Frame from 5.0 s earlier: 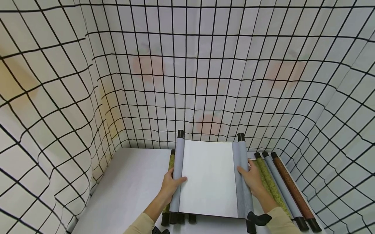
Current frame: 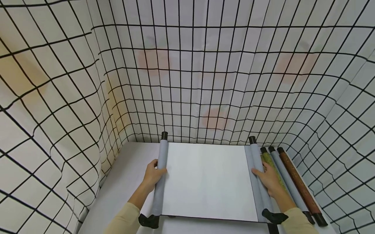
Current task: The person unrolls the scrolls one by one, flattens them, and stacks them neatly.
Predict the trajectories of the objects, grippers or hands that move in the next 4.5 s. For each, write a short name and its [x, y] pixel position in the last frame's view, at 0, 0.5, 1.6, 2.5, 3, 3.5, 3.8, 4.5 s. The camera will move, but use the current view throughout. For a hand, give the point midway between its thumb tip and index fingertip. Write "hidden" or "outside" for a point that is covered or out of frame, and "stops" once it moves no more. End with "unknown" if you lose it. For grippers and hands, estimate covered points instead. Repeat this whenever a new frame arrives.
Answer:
gray scroll with white paper: [209, 180] [211, 180] [210, 178] [213, 178] [216, 178] stops
left hand: [168, 165] [165, 162] [163, 160] [164, 157] [168, 157] [170, 160] stops
right hand: [259, 164] [263, 163] [265, 161] [270, 163] [270, 165] [268, 166] [268, 167] [267, 169]

